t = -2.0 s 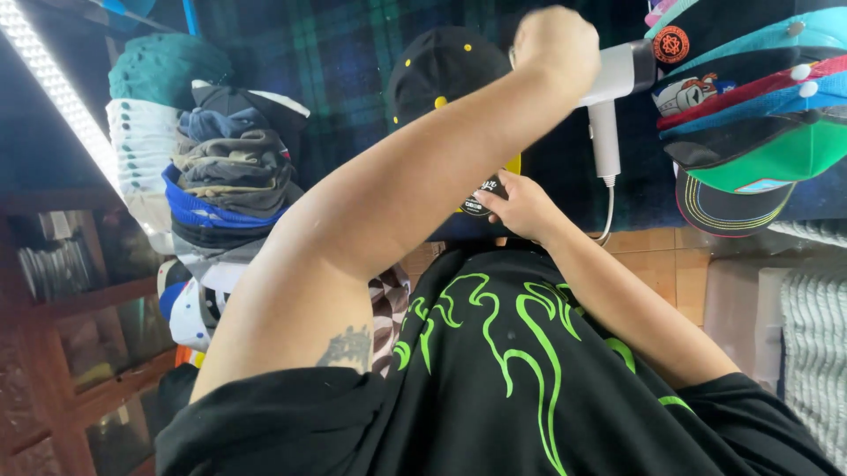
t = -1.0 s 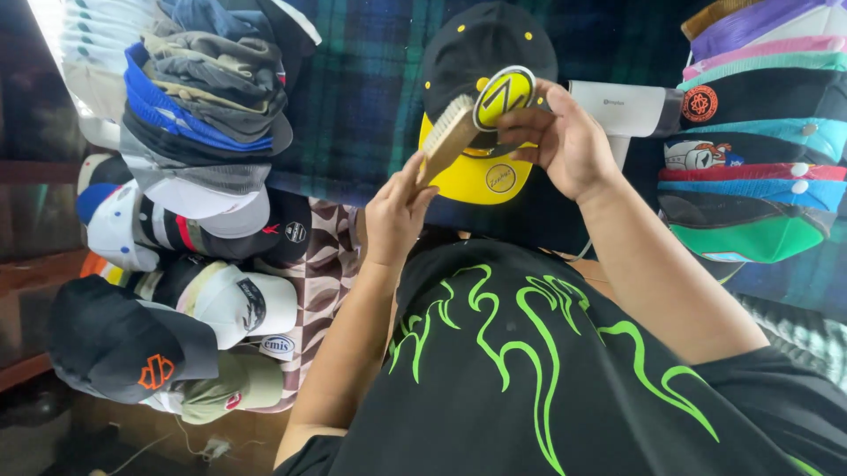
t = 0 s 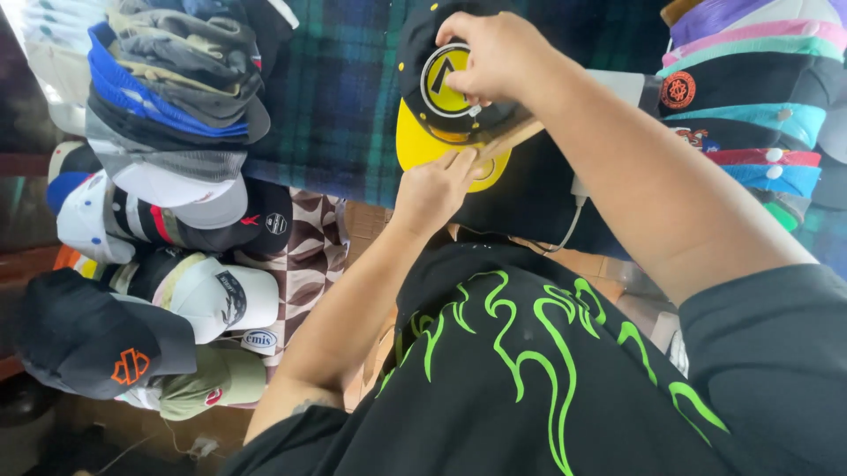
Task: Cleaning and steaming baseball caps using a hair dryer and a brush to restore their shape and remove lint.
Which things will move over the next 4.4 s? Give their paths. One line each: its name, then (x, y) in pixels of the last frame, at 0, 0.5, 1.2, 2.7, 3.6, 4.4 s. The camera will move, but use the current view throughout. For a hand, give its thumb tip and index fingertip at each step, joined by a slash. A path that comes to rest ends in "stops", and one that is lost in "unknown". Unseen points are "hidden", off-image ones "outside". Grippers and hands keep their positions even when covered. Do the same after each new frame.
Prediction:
wooden bristle brush: (510, 140) (514, 152) (482, 150) (457, 191) (406, 169) (466, 158)
left hand: (482, 167)/(474, 147) (500, 175)/(492, 153) (458, 179)/(452, 169) (436, 186)/(435, 179) (379, 169)/(387, 161) (443, 172)/(443, 165)
right hand: (449, 78)/(439, 37) (447, 78)/(437, 37) (448, 78)/(438, 40) (451, 80)/(437, 41) (460, 83)/(461, 41) (464, 82)/(476, 69)

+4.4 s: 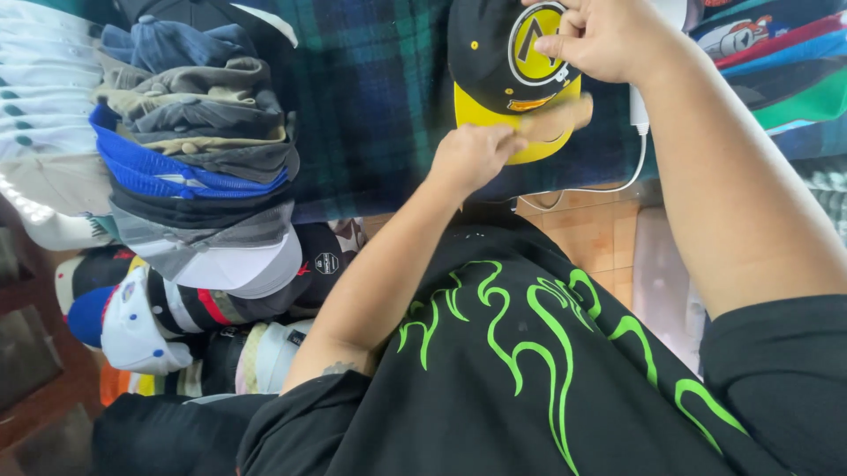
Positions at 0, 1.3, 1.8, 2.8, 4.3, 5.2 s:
wooden bristle brush: (540, 126) (450, 98) (482, 142) (507, 133) (434, 64) (447, 80)
left hand: (523, 147)/(510, 141) (476, 111)/(434, 104) (513, 169)/(476, 154) (551, 165)/(509, 152) (460, 105)/(426, 84) (460, 131)/(434, 93)
right hand: (541, 43)/(548, 26) (538, 48)/(551, 30) (539, 50)/(566, 37) (547, 46)/(552, 15) (545, 37)/outside (543, 16)/outside

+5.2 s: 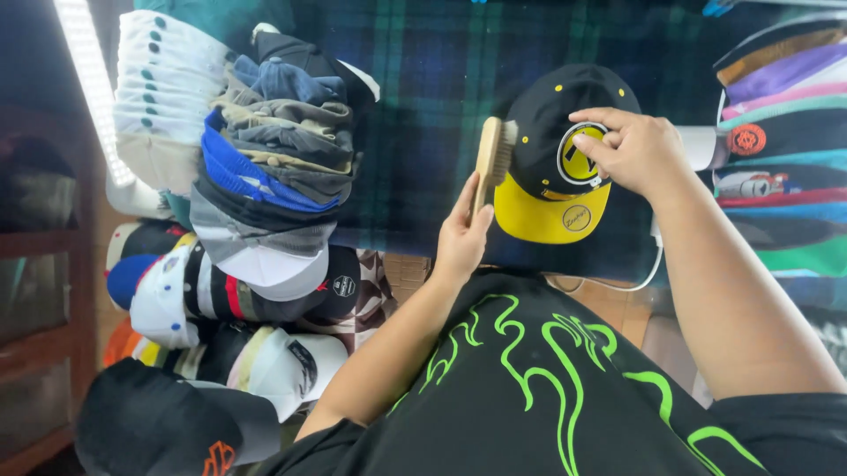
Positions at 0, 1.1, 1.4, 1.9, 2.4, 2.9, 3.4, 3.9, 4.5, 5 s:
wooden bristle brush: (490, 163) (507, 76) (581, 45) (593, 46) (630, 83) (563, 51) (478, 173) (544, 141) (601, 121) (556, 51)
round black and yellow cap tag: (582, 153) (586, 158) (590, 155) (574, 159) (572, 155) (581, 156) (593, 148) (586, 197) (594, 199) (594, 199)
left hand: (491, 206)/(477, 170) (481, 98)/(485, 80) (561, 50)/(557, 35) (603, 28)/(598, 30) (636, 62)/(635, 62) (566, 39)/(557, 38) (474, 193)/(467, 184) (515, 177)/(515, 146) (543, 134)/(568, 109) (531, 98)/(545, 68)
right hand: (580, 135)/(575, 115) (580, 186)/(583, 145) (592, 184)/(587, 149) (586, 192)/(575, 155) (583, 188)/(574, 151) (593, 178)/(577, 147) (599, 169)/(591, 138) (628, 159)/(613, 166) (599, 186)/(613, 158) (615, 203)/(611, 181)

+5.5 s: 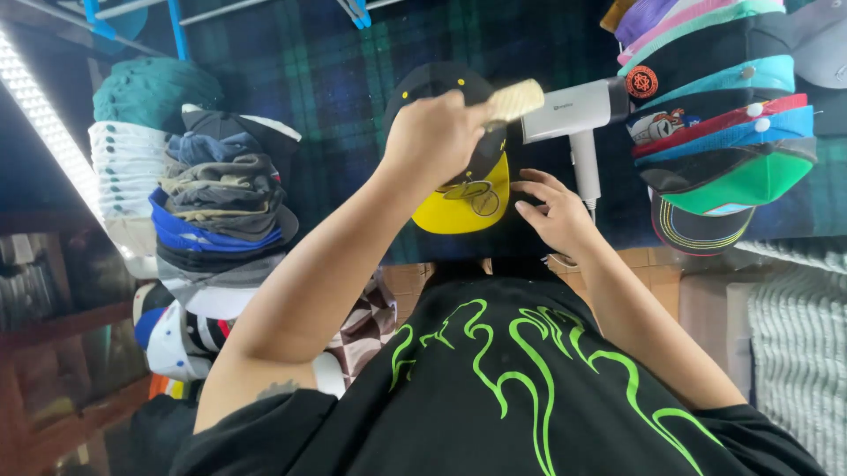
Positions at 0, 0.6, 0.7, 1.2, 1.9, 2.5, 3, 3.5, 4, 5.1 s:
wooden bristle brush: (500, 107) (519, 185) (463, 155) (359, 194) stops
white handheld steamer (hair dryer style): (576, 114) (576, 114) (570, 109) (572, 114) (566, 127) (567, 125) (560, 67) (544, 20) (462, 42) (328, 109)
left hand: (478, 134)/(484, 125) (486, 209)/(494, 184) (444, 208)/(432, 171) (370, 217)/(370, 218) (425, 129)/(417, 105) (462, 114)/(445, 79) (458, 110)/(441, 78) (407, 118)/(396, 95) (385, 136)/(378, 121) (393, 168)/(386, 160)
right hand: (517, 204)/(513, 184) (572, 179)/(579, 162) (575, 171)/(588, 149) (565, 158)/(577, 151) (560, 177)/(566, 171) (561, 178)/(565, 169) (568, 126)/(572, 109) (567, 95)/(575, 53) (517, 95)/(504, 37) (411, 112)/(368, 68)

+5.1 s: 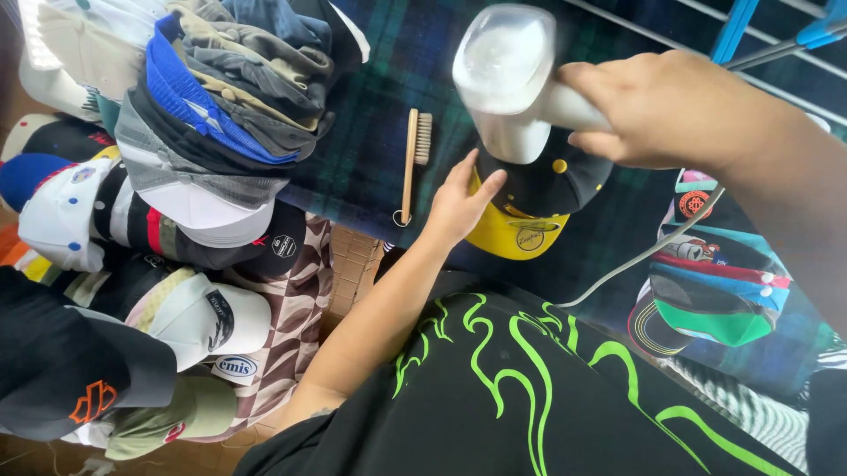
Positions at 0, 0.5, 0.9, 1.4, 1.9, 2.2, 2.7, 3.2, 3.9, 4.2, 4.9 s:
white handheld steamer (hair dryer style): (508, 86) (419, 120) (464, 70) (553, 67) (631, 64) (663, 95) (664, 187) (660, 176) (640, 200) (638, 217) (637, 234)
round black and yellow cap tag: (532, 225) (532, 225) (532, 225) (532, 225) (532, 225) (532, 225) (532, 225) (532, 225) (532, 225) (554, 222) (617, 205)
left hand: (501, 171)/(474, 150) (466, 208)/(463, 198) (458, 214)/(459, 201) (462, 219)/(464, 207) (462, 217)/(464, 204) (469, 214)/(470, 202) (489, 202)/(478, 191) (485, 204)/(465, 198) (510, 234)/(490, 203) (541, 238)/(522, 227) (584, 197)/(589, 194)
right hand: (579, 141)/(566, 70) (448, 118)/(445, 99) (495, 83)/(489, 56) unknown

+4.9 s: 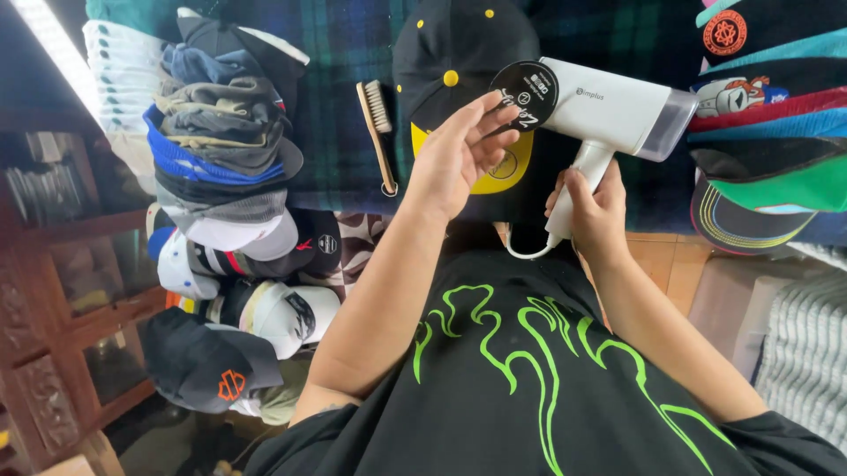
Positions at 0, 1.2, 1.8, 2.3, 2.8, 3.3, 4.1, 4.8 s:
white handheld steamer (hair dryer style): (610, 112) (501, 204) (481, 211) (485, 189) (450, 120) (408, 186) (409, 171) (491, 215)
round black and yellow cap tag: (524, 95) (515, 132) stops
left hand: (476, 104)/(498, 96) (414, 177)/(423, 169) (410, 173)/(426, 166) (410, 171)/(428, 167) (408, 163)/(433, 163) (386, 158)/(425, 160) (386, 174)/(425, 172) (390, 161)/(434, 159)
right hand: (569, 171)/(578, 166) (451, 225)/(467, 217) (428, 226)/(435, 221) (437, 213)/(447, 233) (428, 182)/(439, 159) (404, 238)/(422, 213) (412, 226)/(429, 199) (491, 262)/(500, 237)

